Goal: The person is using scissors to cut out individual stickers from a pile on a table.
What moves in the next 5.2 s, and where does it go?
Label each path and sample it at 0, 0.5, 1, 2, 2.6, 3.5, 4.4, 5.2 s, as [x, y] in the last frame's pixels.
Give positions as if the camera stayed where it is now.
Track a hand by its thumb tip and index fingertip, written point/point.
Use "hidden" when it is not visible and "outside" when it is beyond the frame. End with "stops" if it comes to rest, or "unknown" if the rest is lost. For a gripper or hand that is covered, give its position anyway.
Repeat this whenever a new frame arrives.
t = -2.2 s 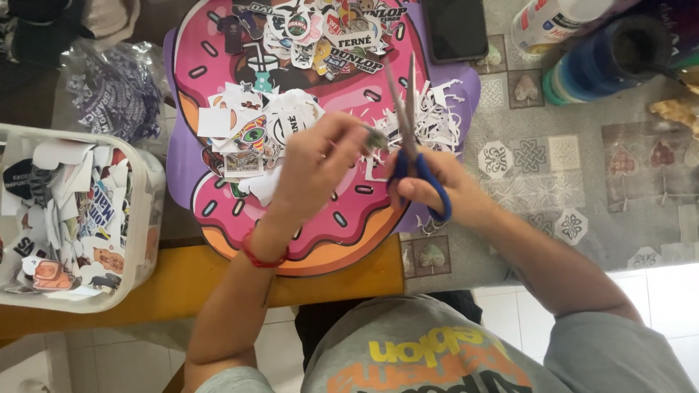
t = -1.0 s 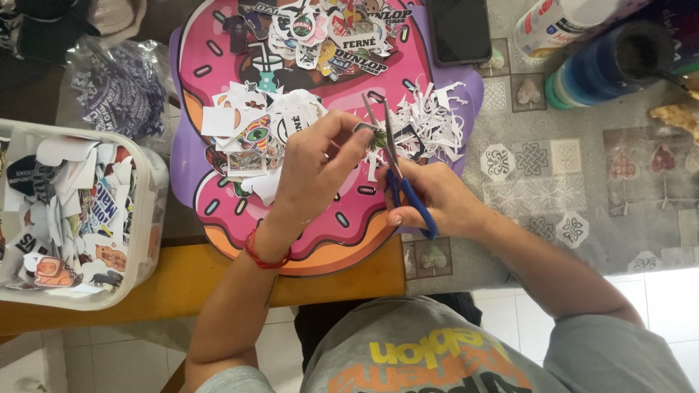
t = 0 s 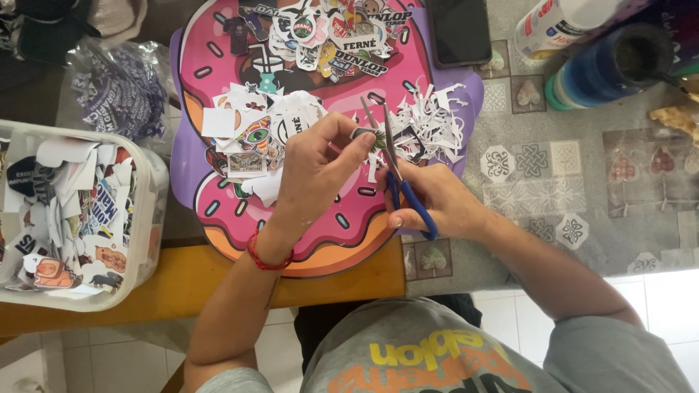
small green and dark gray sticker: [374, 138] [376, 137] [374, 137] [368, 135] [377, 140] [392, 148] stops
left hand: [369, 137]/[365, 147] [372, 139]/[369, 150] [371, 139]/[368, 148] [368, 135]/[367, 144] [375, 142]/[374, 148] [389, 155]/[383, 172] [381, 151]/[381, 166] [382, 154]/[387, 157]
right hand: [384, 224]/[382, 192] [385, 220]/[382, 190] [382, 219]/[386, 196] [379, 223]/[393, 205] [384, 219]/[384, 196] [396, 224]/[386, 202] [394, 225]/[393, 206] [396, 219]/[393, 198]

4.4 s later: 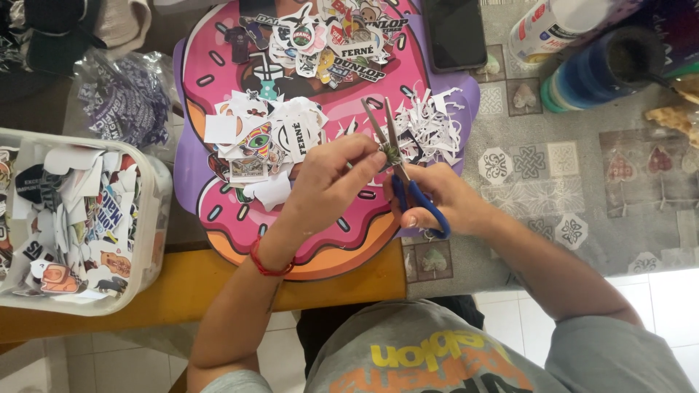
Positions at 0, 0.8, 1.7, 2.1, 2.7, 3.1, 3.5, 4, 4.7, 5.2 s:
blue-handled scissors: [401, 172] [401, 168] [398, 170] [398, 170] [397, 170] [423, 144] [428, 142] [390, 176] stops
small green and dark gray sticker: [390, 153] [390, 151] [378, 148] [377, 148] [377, 146] [388, 166] [398, 159] [369, 132] [374, 137] [374, 137]
left hand: [379, 154]/[380, 169] [380, 157]/[385, 160] [368, 145]/[371, 146] [368, 145]/[370, 146] [367, 145]/[373, 146] [386, 168]/[391, 158] [395, 163]/[400, 163] [360, 135]/[363, 143] [369, 140]/[366, 147] [369, 140]/[366, 147]
right hand: [393, 226]/[392, 209] [394, 221]/[392, 200] [391, 221]/[392, 202] [390, 221]/[389, 198] [389, 216]/[392, 198] [395, 178]/[397, 172] [402, 173]/[403, 169] [375, 221]/[383, 197] [377, 221]/[385, 197] [375, 225]/[388, 201]

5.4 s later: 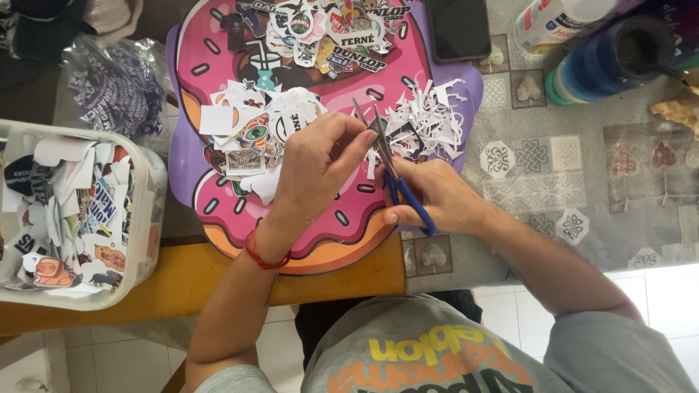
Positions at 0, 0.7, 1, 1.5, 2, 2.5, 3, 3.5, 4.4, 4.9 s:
small green and dark gray sticker: [375, 130] [380, 132] [378, 131] [383, 134] [377, 131] [374, 130] [375, 130] [377, 134] [380, 135] [388, 140]
left hand: [370, 132]/[368, 142] [376, 140]/[378, 143] [373, 137]/[376, 142] [377, 140]/[381, 144] [369, 134]/[374, 140] [369, 134]/[369, 142] [372, 139]/[370, 143] [369, 136]/[368, 145] [372, 137]/[373, 147] [387, 152]/[387, 162]
right hand: [376, 218]/[388, 196] [386, 215]/[383, 189] [387, 219]/[383, 192] [390, 213]/[381, 188] [387, 217]/[387, 195] [384, 222]/[389, 202] [383, 221]/[390, 202] [382, 223]/[386, 202] [386, 223]/[382, 193] [392, 220]/[390, 193]

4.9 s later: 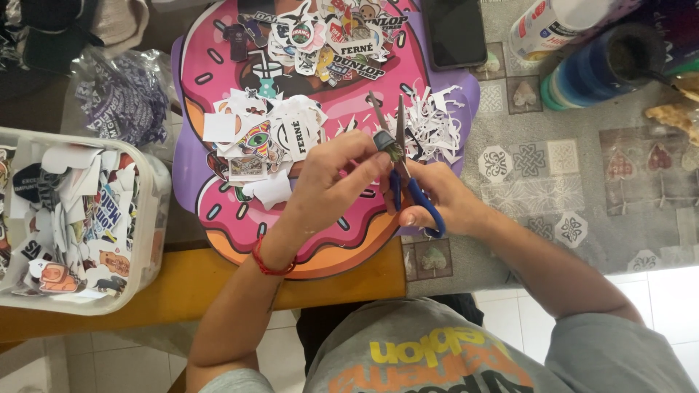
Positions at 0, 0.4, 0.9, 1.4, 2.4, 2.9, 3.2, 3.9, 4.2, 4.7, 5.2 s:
left hand: [386, 157]/[386, 167] [384, 154]/[381, 172] [377, 146]/[379, 161] [382, 151]/[383, 164] [368, 141]/[373, 149] [366, 140]/[373, 147] [365, 140]/[372, 145] [369, 142]/[373, 154] [374, 143]/[376, 157] [374, 144]/[375, 157] [372, 142]/[376, 150]

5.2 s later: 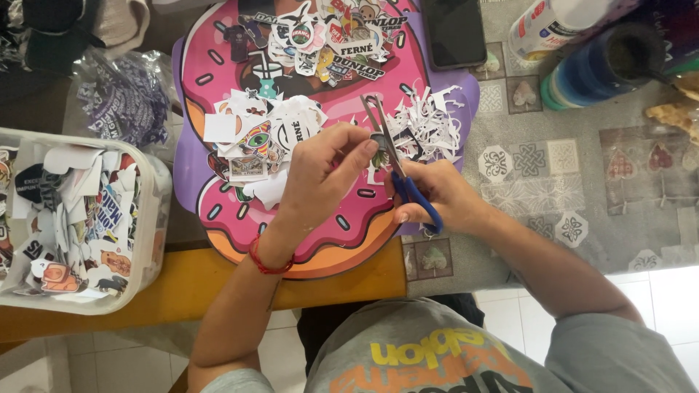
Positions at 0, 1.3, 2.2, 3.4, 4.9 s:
small green and dark gray sticker: [379, 148] [368, 141] [370, 149] [369, 148] [363, 142]
left hand: [371, 143]/[375, 151] [359, 135]/[363, 142] [366, 142]/[367, 150] [368, 154]/[373, 151] [361, 142]/[361, 142]

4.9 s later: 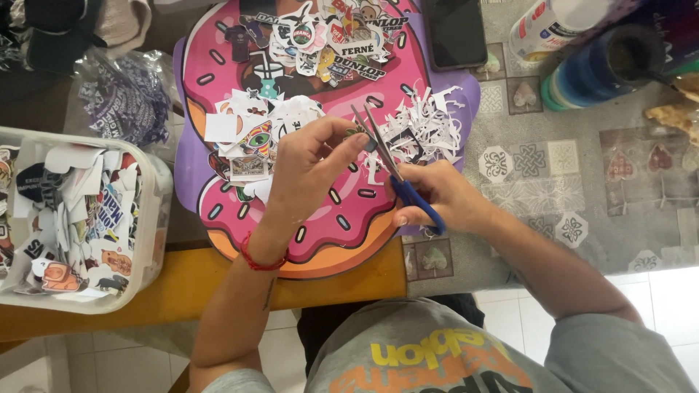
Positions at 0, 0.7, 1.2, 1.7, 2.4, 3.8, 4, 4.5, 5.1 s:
blue-handled scissors: [394, 175] [395, 176] [395, 176] [394, 176] [402, 162] [406, 152] stops
small green and dark gray sticker: [364, 141] [364, 142] [363, 142] [363, 141] [355, 131] [332, 66] stops
left hand: [362, 141]/[362, 141] [367, 141]/[364, 144] [367, 142]/[364, 145] [364, 142]/[363, 143] [360, 135]/[362, 134] [261, 151]/[250, 108] [299, 146]/[279, 108] [296, 148]/[285, 114] [295, 145]/[293, 133]
right hand: [387, 222]/[394, 205] [385, 226]/[391, 204] [387, 225]/[395, 207] [387, 224]/[397, 207] [392, 207]/[394, 196] [395, 195]/[392, 184] stops

